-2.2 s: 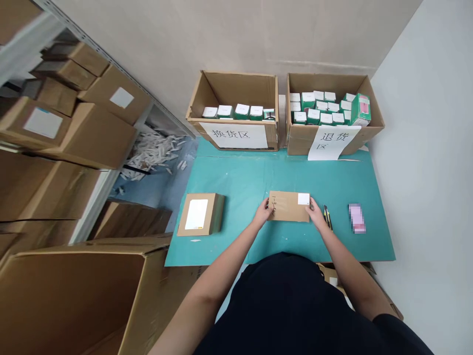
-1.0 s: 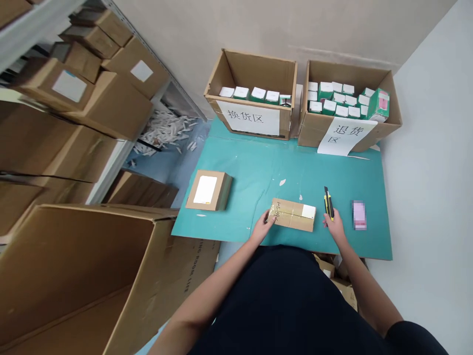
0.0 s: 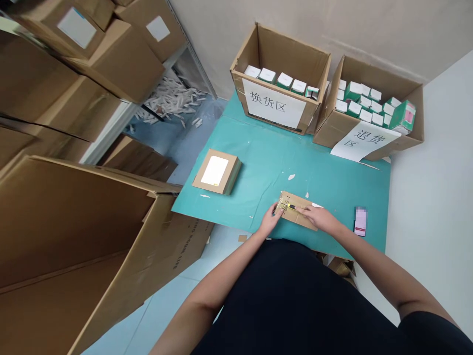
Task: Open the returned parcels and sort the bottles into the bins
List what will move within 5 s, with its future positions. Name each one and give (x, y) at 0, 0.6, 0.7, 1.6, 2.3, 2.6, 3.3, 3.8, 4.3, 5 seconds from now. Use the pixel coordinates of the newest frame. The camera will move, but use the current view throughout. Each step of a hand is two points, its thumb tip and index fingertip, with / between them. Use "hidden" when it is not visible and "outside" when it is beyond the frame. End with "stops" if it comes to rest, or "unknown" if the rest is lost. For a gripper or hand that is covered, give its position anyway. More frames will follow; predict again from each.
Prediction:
yellow and black utility knife: (296, 208) (298, 210) (298, 211) (328, 223) (331, 234) (341, 238) (332, 239) (330, 240) stops
right hand: (307, 215)/(294, 208) (310, 218)/(295, 210) (311, 219)/(296, 211) (345, 231)/(324, 223) (351, 248)/(331, 234) (352, 253)/(342, 238) (331, 248)/(330, 236) (330, 246)/(329, 235) (328, 243)/(328, 233) (327, 249)/(326, 238)

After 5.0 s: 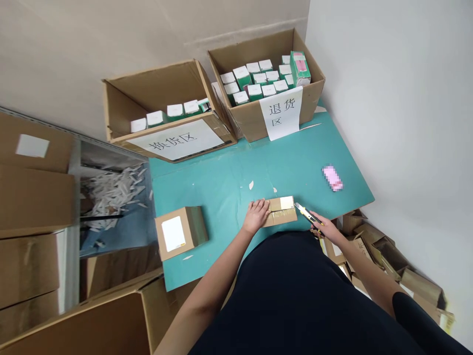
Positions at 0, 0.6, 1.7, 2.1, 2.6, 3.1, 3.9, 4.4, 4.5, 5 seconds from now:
small taped cardboard parcel with handwriting: (278, 211) (278, 211) (278, 210) (277, 212) (277, 211) (276, 210) (275, 207) (267, 200) stops
yellow and black utility knife: (307, 215) (308, 219) (308, 218) (309, 222) (314, 208) (292, 189) (284, 178) (286, 180) (290, 187) (299, 199)
right hand: (311, 222)/(310, 212) (311, 226)/(310, 215) (311, 224)/(309, 213) (314, 230)/(311, 218) (316, 215)/(317, 202) (294, 195)/(294, 189) (285, 183)/(285, 178) (287, 185)/(286, 180) (290, 192)/(290, 186) (301, 204)/(301, 194)

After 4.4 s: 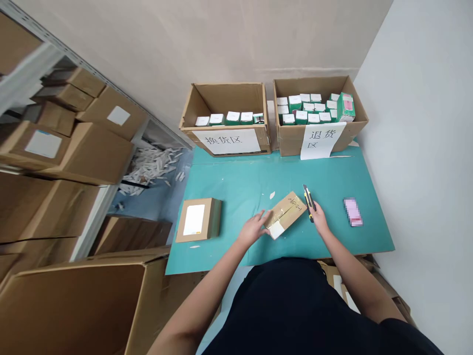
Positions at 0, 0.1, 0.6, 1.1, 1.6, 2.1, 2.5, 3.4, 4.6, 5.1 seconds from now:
yellow and black utility knife: (309, 201) (311, 209) (319, 222) (322, 220) (321, 220) (322, 228) (323, 229) (333, 219) (322, 217) (322, 217)
left hand: (270, 231)/(270, 211) (263, 223)/(263, 206) (277, 230)/(279, 206) (276, 231)/(279, 206) (276, 230)/(278, 206) (277, 229)/(278, 206) (277, 229)/(278, 206) (275, 230)/(279, 210) (279, 229)/(285, 222) (283, 228)/(285, 220)
right hand: (309, 206)/(308, 201) (311, 214)/(310, 208) (319, 229)/(319, 219) (319, 226)/(318, 217) (319, 229)/(317, 218) (318, 239)/(316, 225) (320, 240)/(317, 226) (327, 228)/(330, 220) (292, 218)/(286, 208) (291, 212)/(286, 205)

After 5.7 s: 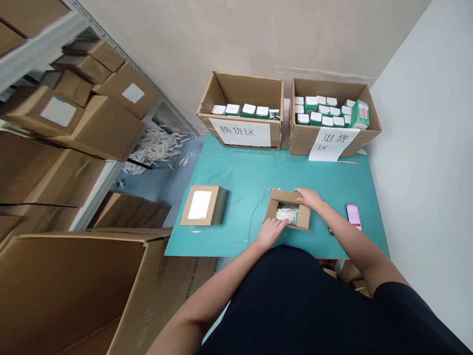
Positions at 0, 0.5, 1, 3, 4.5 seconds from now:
green and white product box: (290, 215) (290, 215) (290, 215) hidden (292, 194)
left hand: (281, 227)/(286, 224) (280, 221)/(280, 225) (273, 214)/(274, 217) (268, 217)/(268, 206) unknown
right hand: (299, 200)/(295, 193) (293, 221)/(295, 221) (307, 222)/(307, 224) unknown

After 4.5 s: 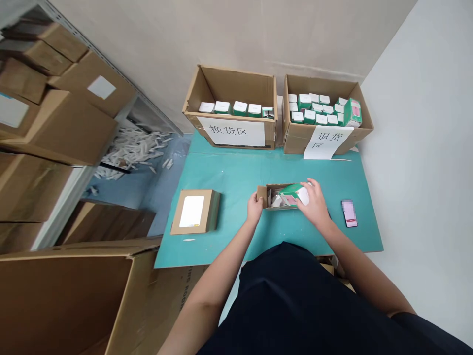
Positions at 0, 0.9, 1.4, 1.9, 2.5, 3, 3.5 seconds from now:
green and white product box: (293, 195) (291, 229) (288, 238) (284, 241) (280, 233) (276, 229) (275, 226)
right hand: (298, 199)/(299, 184) (301, 240)/(289, 226) (300, 250)/(280, 235) (294, 252)/(277, 236) (289, 218)/(285, 214) (286, 220)/(284, 220) (278, 229)/(275, 226)

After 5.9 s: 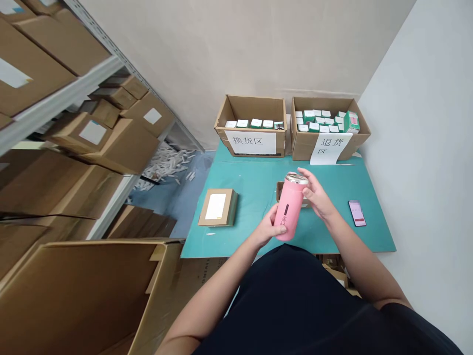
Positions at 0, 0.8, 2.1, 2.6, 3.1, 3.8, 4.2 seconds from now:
pink bottle with silver lid: (290, 207) (294, 208) (287, 220) (290, 228) (284, 216) (279, 214) (279, 215)
left hand: (286, 228)/(291, 204) (285, 224)/(294, 212) (290, 239)/(284, 218) (280, 219)/(271, 206) (274, 213)/(278, 211) stops
right hand: (300, 187)/(294, 171) (296, 191)/(289, 185) (285, 229)/(284, 204) (293, 237)/(292, 220) (287, 225)/(286, 209) (283, 223)/(279, 207) (285, 223)/(282, 206)

